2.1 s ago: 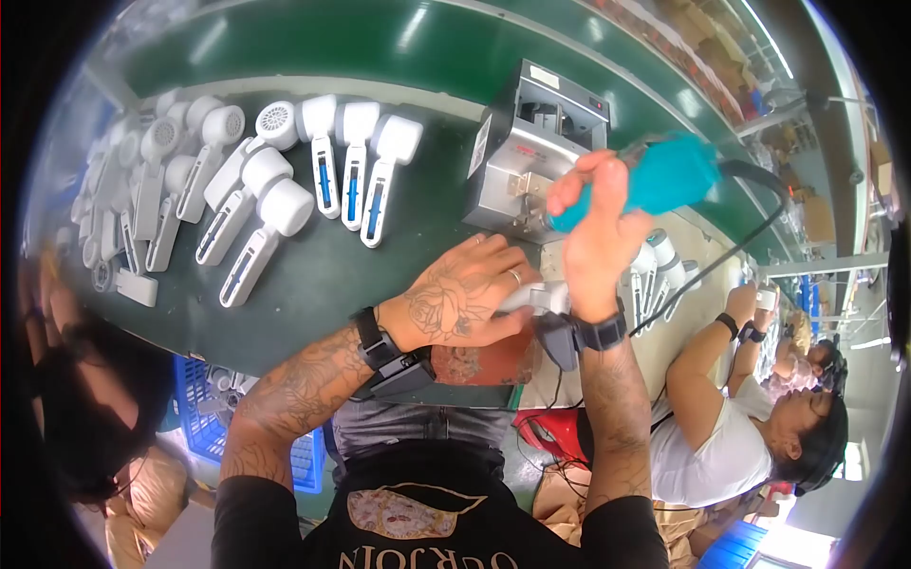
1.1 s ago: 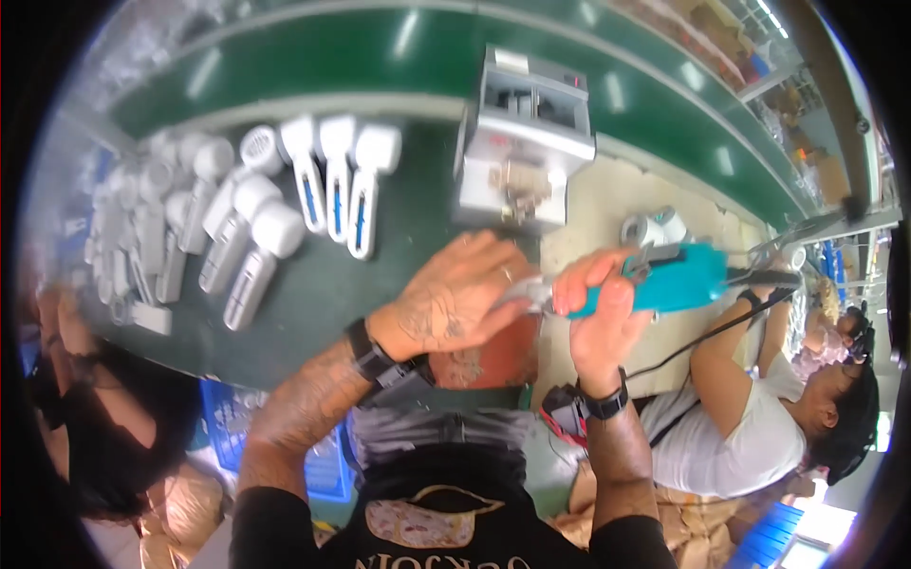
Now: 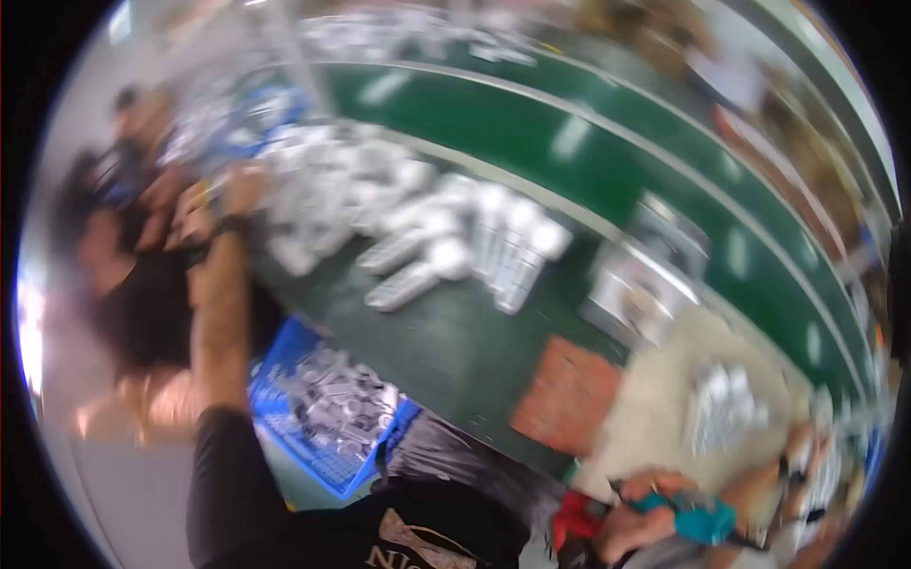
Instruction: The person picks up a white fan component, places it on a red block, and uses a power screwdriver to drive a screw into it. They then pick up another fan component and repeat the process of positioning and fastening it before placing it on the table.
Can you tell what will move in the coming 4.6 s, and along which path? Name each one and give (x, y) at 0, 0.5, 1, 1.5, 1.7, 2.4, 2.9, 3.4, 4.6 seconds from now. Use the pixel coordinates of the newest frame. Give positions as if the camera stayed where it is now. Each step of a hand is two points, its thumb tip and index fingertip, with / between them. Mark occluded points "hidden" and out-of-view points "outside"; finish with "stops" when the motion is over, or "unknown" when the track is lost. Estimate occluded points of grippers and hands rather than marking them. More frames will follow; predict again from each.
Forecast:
teal power screwdriver: (686, 515) (687, 528) (701, 515) (694, 455) (693, 465) (739, 322) (713, 316) (721, 368) (736, 359)
white handheld fan: hidden (717, 406) (712, 402) (632, 399) (623, 404) (623, 398) (619, 389) (624, 394) (627, 392)
left hand: (273, 173)/(269, 168) (696, 433)/(713, 411) (704, 431)/(710, 411) (607, 408)/(635, 391) (600, 407)/(619, 390) (603, 405)/(627, 382) (604, 403)/(625, 374) (605, 404)/(623, 378) (609, 392)/(624, 374)
right hand: (664, 523)/(663, 485) (662, 533)/(667, 495) (678, 520)/(676, 482) (668, 441)/(670, 420) (666, 450)/(667, 427) (729, 307)/(701, 293) (698, 302)/(678, 302) (705, 359)/(689, 349) (723, 344)/(693, 331)

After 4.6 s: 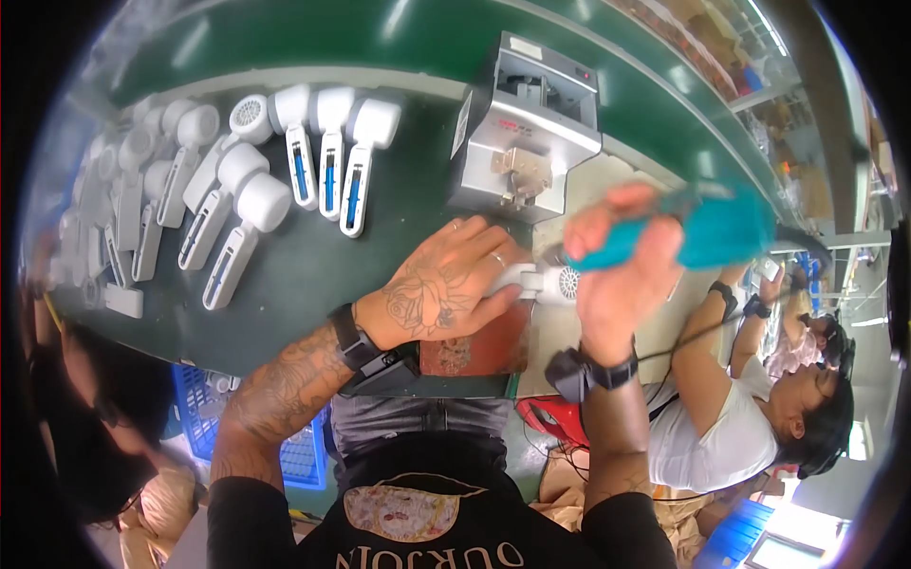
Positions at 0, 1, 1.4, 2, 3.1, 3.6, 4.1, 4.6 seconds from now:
teal power screwdriver: (683, 232) (650, 296) (654, 423) (647, 419) (680, 395) (673, 170) (668, 222) (652, 255)
white handheld fan: (532, 283) (530, 291) (352, 214) (66, 190) hidden hidden hidden hidden
white handheld fan: hidden (633, 245) (633, 245) (633, 245) (577, 288) (525, 291) stops
left hand: (509, 289)/(519, 261) (511, 306)/(533, 269) (313, 261)/(291, 211) (75, 185)/(56, 191) (562, 295)/(557, 272) (511, 307)/(519, 272) stops
right hand: (665, 216)/(605, 196) (633, 291)/(601, 278) (685, 443)/(648, 387) (643, 443)/(601, 386) (663, 414)/(632, 357) (640, 149)/(598, 133) (630, 202)/(591, 187) (623, 258)/(589, 232)

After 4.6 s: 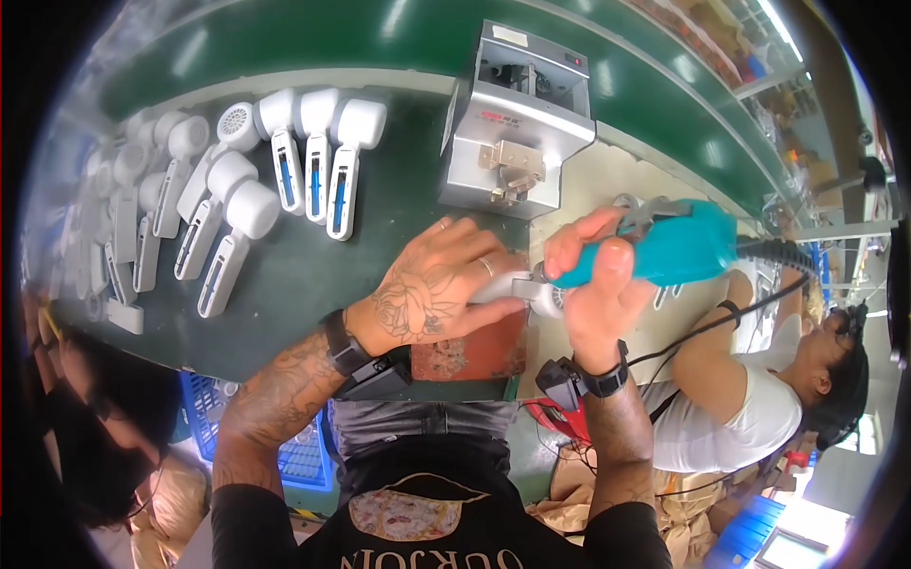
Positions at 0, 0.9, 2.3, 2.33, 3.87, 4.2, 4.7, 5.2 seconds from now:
teal power screwdriver: (655, 248) (632, 124) (682, 358) (687, 375) (677, 426) (684, 442) (664, 401) (709, 354)
white handheld fan: hidden hidden (627, 238) (627, 238) (627, 238) (623, 235) (529, 273) (526, 278)
left hand: (509, 305)/(517, 268) (509, 298)/(520, 265) (512, 307)/(515, 265) (513, 307)/(515, 265) (628, 274)/(613, 250) (636, 247)/(608, 223) (517, 287)/(517, 256) (504, 291)/(509, 265)
right hand: (621, 251)/(586, 224) (596, 103)/(555, 114) (714, 362)/(661, 311) (728, 390)/(678, 334) (646, 453)/(629, 384) (657, 470)/(641, 398) (659, 428)/(628, 353) (733, 373)/(672, 278)

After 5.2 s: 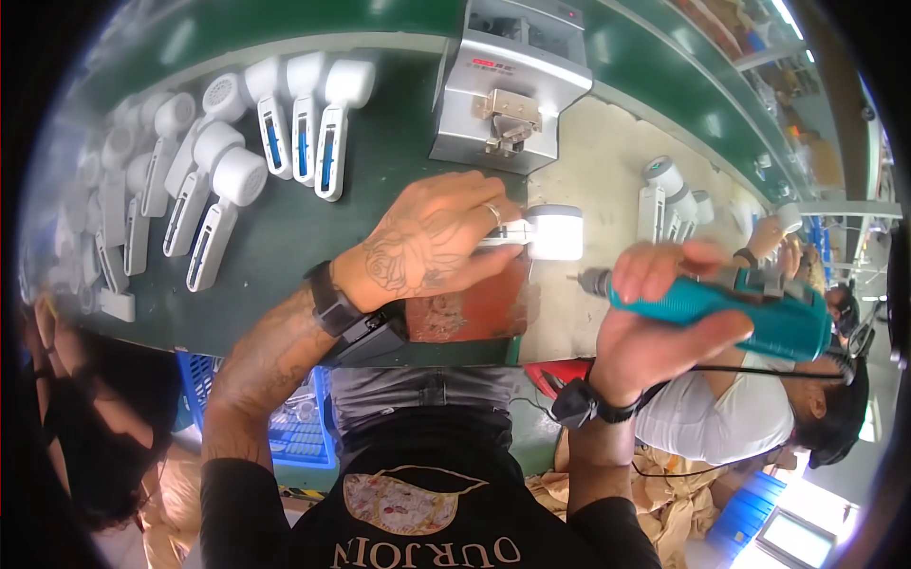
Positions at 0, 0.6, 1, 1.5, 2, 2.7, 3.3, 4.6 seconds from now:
teal power screwdriver: (723, 307) (689, 213) (674, 214) (673, 213) (641, 65) (678, 181) (674, 186) (630, 72)
white handheld fan: (527, 232) (512, 236) (508, 240) (509, 233) (523, 223) (527, 239) (527, 239) (522, 230)
right hand: (749, 328)/(680, 227) (714, 231)/(601, 149) (672, 226)/(575, 156) (666, 229)/(575, 150) (596, 31)/(552, 44) (644, 163)/(599, 144) (652, 173)/(602, 156) (580, 51)/(541, 69)

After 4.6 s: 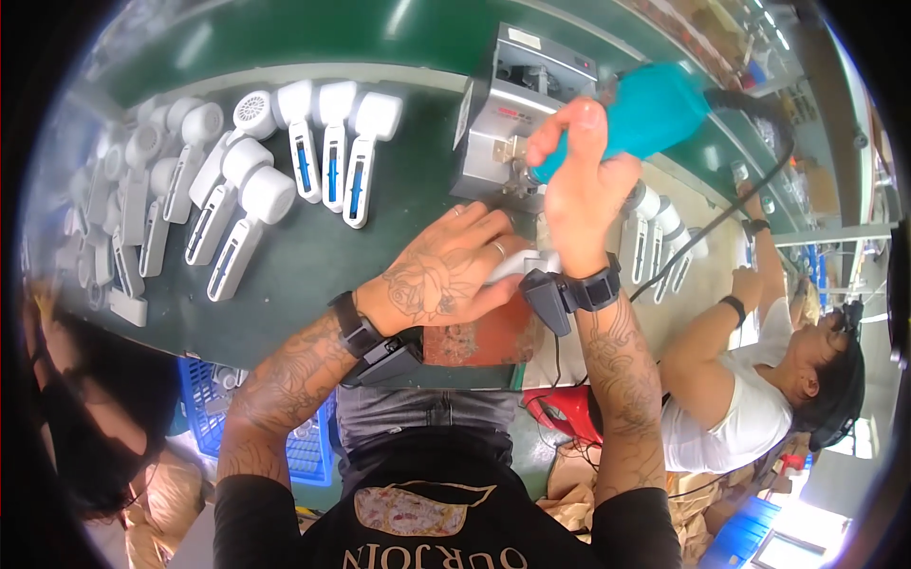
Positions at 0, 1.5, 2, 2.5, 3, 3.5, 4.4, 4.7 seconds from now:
teal power screwdriver: (633, 121) (674, 332) (647, 263) stops
white handheld fan: (530, 263) (527, 240) (501, 211) (463, 179) (477, 169) (482, 177) (483, 182) (477, 172)
thin green-handled hand tool: hidden hidden hidden hidden (532, 335) (537, 331) (529, 321) (512, 361)
left hand: (513, 280)/(517, 249) (500, 264)/(510, 219) (494, 248)/(494, 209) (452, 219)/(455, 179) (474, 222)/(454, 163) (479, 227)/(461, 166) (481, 232)/(461, 172) (474, 218)/(455, 166)
right hand: (592, 105)/(555, 118) (661, 347)/(629, 293) (571, 342)/(601, 320) (549, 369)/(564, 350) (525, 348)/(535, 318) (531, 343)/(538, 313) (521, 339)/(532, 310) (524, 392)/(527, 364)

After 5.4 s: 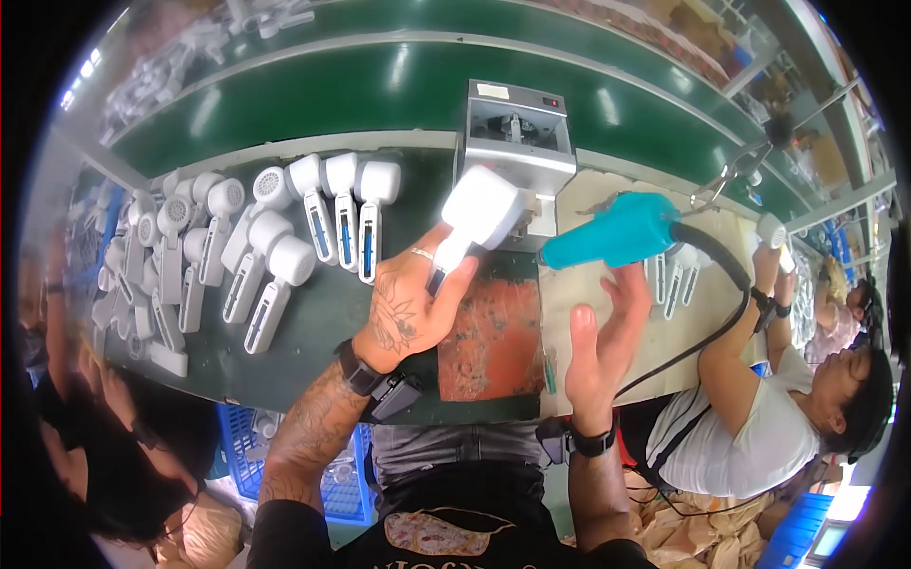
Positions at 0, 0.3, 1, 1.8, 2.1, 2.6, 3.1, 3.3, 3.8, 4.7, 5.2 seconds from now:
teal power screwdriver: (615, 235) (629, 276) (651, 358) (648, 308) (634, 294) (661, 314) (692, 426) (649, 404) (682, 401) (664, 401) (637, 352)
white handheld fan: (467, 232) (492, 265) (540, 321) (537, 314) (535, 311) (546, 325) (117, 255) hidden hidden hidden hidden
white handheld fan: hidden hidden hidden hidden hidden hidden hidden hidden (658, 256) (604, 225) (554, 319)
left hand: (465, 265)/(449, 228) (480, 293)/(479, 247) (516, 329)/(536, 295) (516, 327)/(529, 297) (518, 323)/(529, 294) (518, 338)/(525, 311) (139, 288)/(127, 271) (112, 297)/(101, 297) (393, 236)/(400, 205) (594, 258)/(593, 220) (519, 334)/(539, 300)
right hand: (581, 303)/(618, 258) (595, 290)/(615, 253) (618, 364)/(596, 317) (640, 325)/(593, 268) (604, 301)/(579, 286) (657, 314)/(621, 291) (669, 434)/(633, 388) (622, 431)/(596, 380) (660, 431)/(628, 376) (646, 427)/(615, 378) (610, 352)/(601, 327)

